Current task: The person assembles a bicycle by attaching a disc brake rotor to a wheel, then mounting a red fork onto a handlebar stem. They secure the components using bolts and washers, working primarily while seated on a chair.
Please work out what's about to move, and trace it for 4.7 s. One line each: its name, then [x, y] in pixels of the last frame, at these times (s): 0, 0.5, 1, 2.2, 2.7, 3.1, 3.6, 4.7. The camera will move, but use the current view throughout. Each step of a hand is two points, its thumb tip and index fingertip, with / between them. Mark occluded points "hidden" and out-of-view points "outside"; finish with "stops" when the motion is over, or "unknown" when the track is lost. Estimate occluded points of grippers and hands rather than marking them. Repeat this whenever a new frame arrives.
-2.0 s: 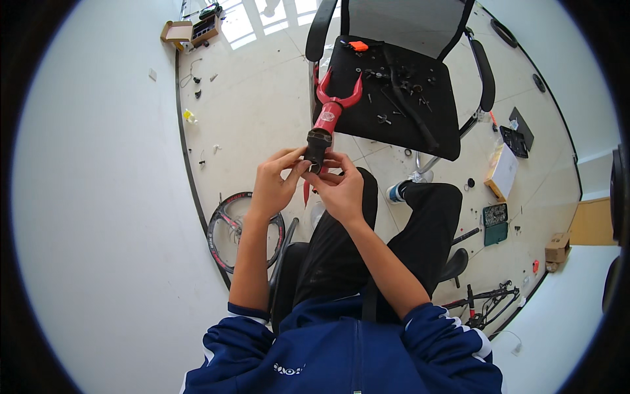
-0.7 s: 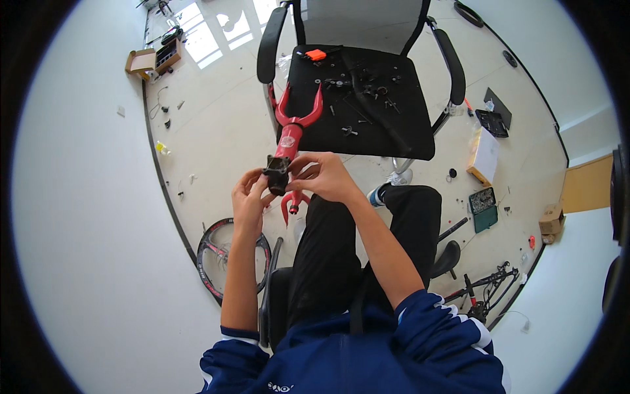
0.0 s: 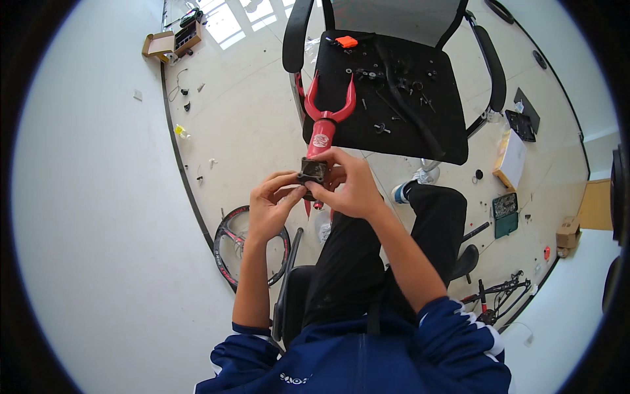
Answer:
black handlebar stem: [314, 175] [300, 169] [296, 168] [301, 171] stops
black handlebar: [397, 94] [397, 94] [397, 94] [397, 94] [397, 94] [397, 94] [401, 86] [304, 151]
black stem faceplate: [426, 100] [426, 100] [426, 100] [417, 86] [412, 84] [422, 94] stops
left hand: [301, 188]/[302, 174] [292, 183]/[293, 171] [310, 185]/[297, 171] [309, 203]/[284, 178] [306, 196]/[284, 176] [302, 189]/[287, 180] [302, 191]/[288, 177] [275, 152]/[271, 138]
right hand: [312, 186]/[314, 160] [296, 174]/[303, 154] [298, 171]/[309, 153] [414, 92]/[416, 79] [407, 93]/[412, 82] [417, 105]/[423, 92] [410, 109]/[417, 107] [352, 179]/[346, 152]

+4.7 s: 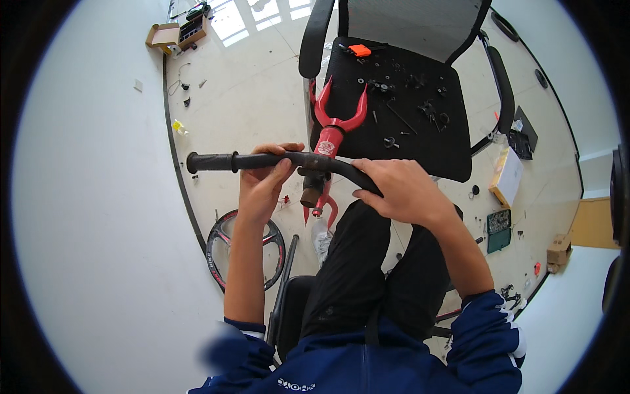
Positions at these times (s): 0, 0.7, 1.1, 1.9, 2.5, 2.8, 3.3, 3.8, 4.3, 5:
black handlebar: [315, 162] [321, 164] [327, 168] [317, 164] [317, 155] [318, 162] [318, 161] [318, 161] [315, 166] [316, 169]
black stem faceplate: [426, 109] [426, 109] [426, 109] [438, 106] [321, 151] [319, 160] [318, 160] [318, 161] [308, 164] [311, 166]
left hand: [285, 160]/[282, 146] [309, 157]/[305, 145] [322, 163]/[324, 155] [256, 157]/[270, 155] [295, 159]/[306, 143] [298, 162]/[308, 149] [301, 167]/[305, 146] [301, 169]/[307, 147] [298, 166]/[301, 147] [317, 181]/[319, 150]
right hand: [363, 194]/[359, 167] [362, 192]/[354, 161] [426, 123]/[427, 113] [430, 106]/[439, 100] [311, 169]/[330, 151] [328, 165]/[322, 153] [326, 176]/[317, 150] [325, 177]/[321, 151] [360, 127]/[360, 114] [372, 133]/[366, 122]

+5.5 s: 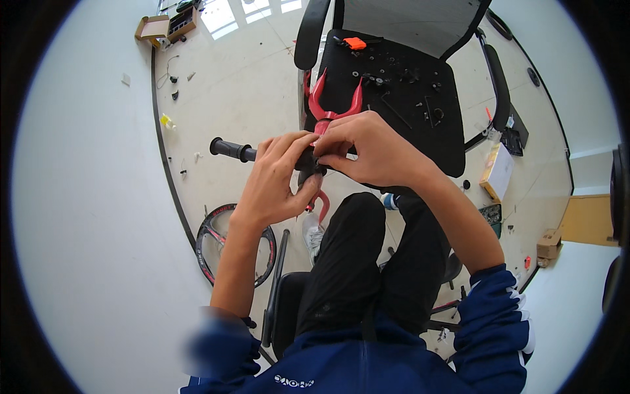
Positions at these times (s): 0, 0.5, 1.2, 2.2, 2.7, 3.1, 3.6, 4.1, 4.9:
black handlebar: [309, 161] [305, 161] [308, 157] [318, 161] [323, 162] [320, 163] [318, 160] stops
small stem bolt: hidden hidden hidden hidden [425, 121] [418, 119] [362, 92] [305, 151] hidden
left hand: [314, 179]/[316, 138] [308, 177]/[309, 141] [305, 165]/[309, 137] [321, 171]/[310, 150] [312, 165]/[310, 158] [313, 165]/[304, 159] [319, 160]/[314, 155] [295, 168]/[292, 155] [305, 156]/[295, 152]
right hand: [328, 161]/[321, 154] [319, 164]/[320, 151] [342, 161]/[337, 148] [392, 85]/[405, 108] [423, 126]/[428, 128] [418, 119]/[423, 120] [372, 96]/[366, 92] [316, 150]/[311, 145] [335, 84]/[347, 89]

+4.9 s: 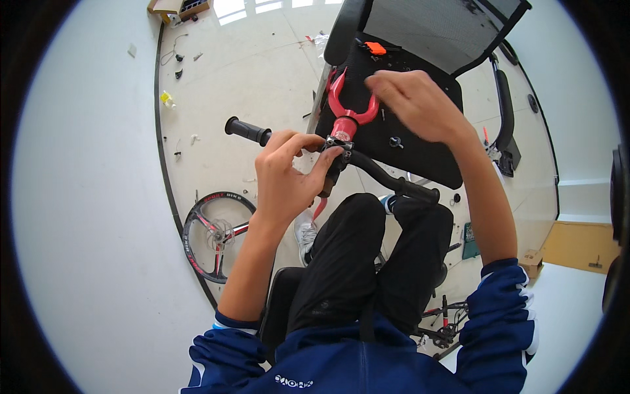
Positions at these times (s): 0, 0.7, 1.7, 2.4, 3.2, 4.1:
L-shaped hex key: hidden [427, 121] [356, 100] [349, 101] [338, 100] [340, 100]
left hand: [332, 148]/[322, 143] [315, 146]/[312, 141] [323, 150]/[324, 137] [330, 153]/[325, 130] [330, 144]/[326, 138] [329, 147]/[324, 139]
right hand: [373, 83]/[378, 91] [425, 125]/[431, 132] [345, 125]/[342, 125] [338, 129]/[334, 130] [330, 133]/[332, 130] [331, 134]/[330, 131]

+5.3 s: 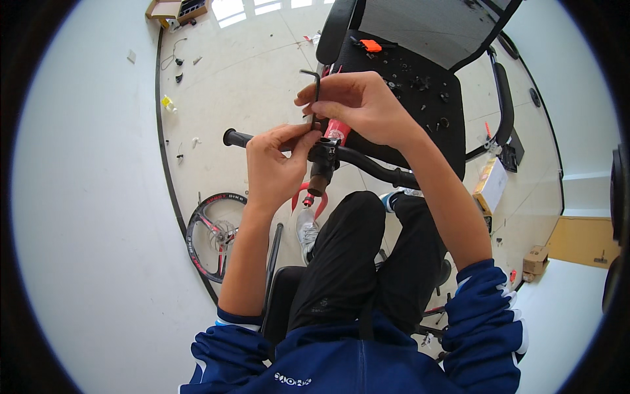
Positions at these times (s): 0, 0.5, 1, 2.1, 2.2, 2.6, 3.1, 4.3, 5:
L-shaped hex key: [316, 97] [311, 100] [309, 96] [304, 104] [303, 106] [309, 106] [309, 105] [335, 97] [327, 100]
left hand: [314, 135]/[315, 127] [312, 135]/[312, 124] [310, 132]/[309, 124] [306, 132]/[305, 128] [307, 132]/[306, 127] [309, 136]/[308, 126] [311, 134]/[311, 127] [332, 129]/[329, 122] [328, 134]/[326, 125]
right hand: [311, 111]/[305, 102] [301, 112]/[303, 100] [299, 110]/[302, 100] [302, 111]/[300, 96] [299, 112]/[296, 96] [304, 112]/[306, 100] [308, 112]/[303, 99] [335, 103]/[326, 90] [326, 109]/[322, 95]

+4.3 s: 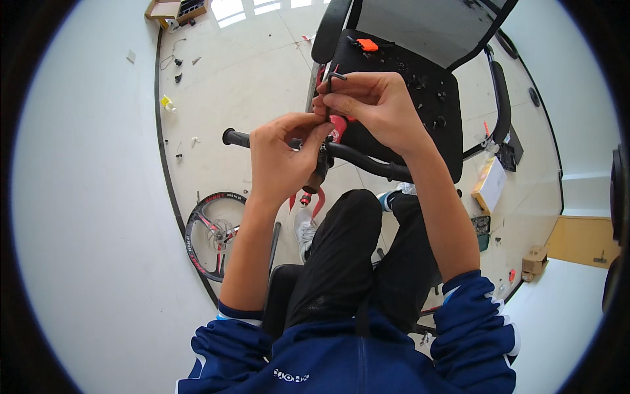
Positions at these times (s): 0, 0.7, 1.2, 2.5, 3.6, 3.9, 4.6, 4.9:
L-shaped hex key: [329, 94] [322, 97] [329, 104] [335, 102] [346, 107] [347, 109] [346, 114] [344, 119]
left hand: [327, 126]/[324, 118] [323, 131]/[321, 122] [322, 136]/[326, 129] [326, 134]/[327, 127] [337, 140]/[337, 134] stops
right hand: [329, 100]/[320, 87] [320, 105]/[317, 92] [323, 112]/[320, 100] [327, 100]/[317, 92] [338, 110]/[336, 101] [340, 112]/[337, 102] [357, 97]/[348, 87] [345, 92]/[348, 92]

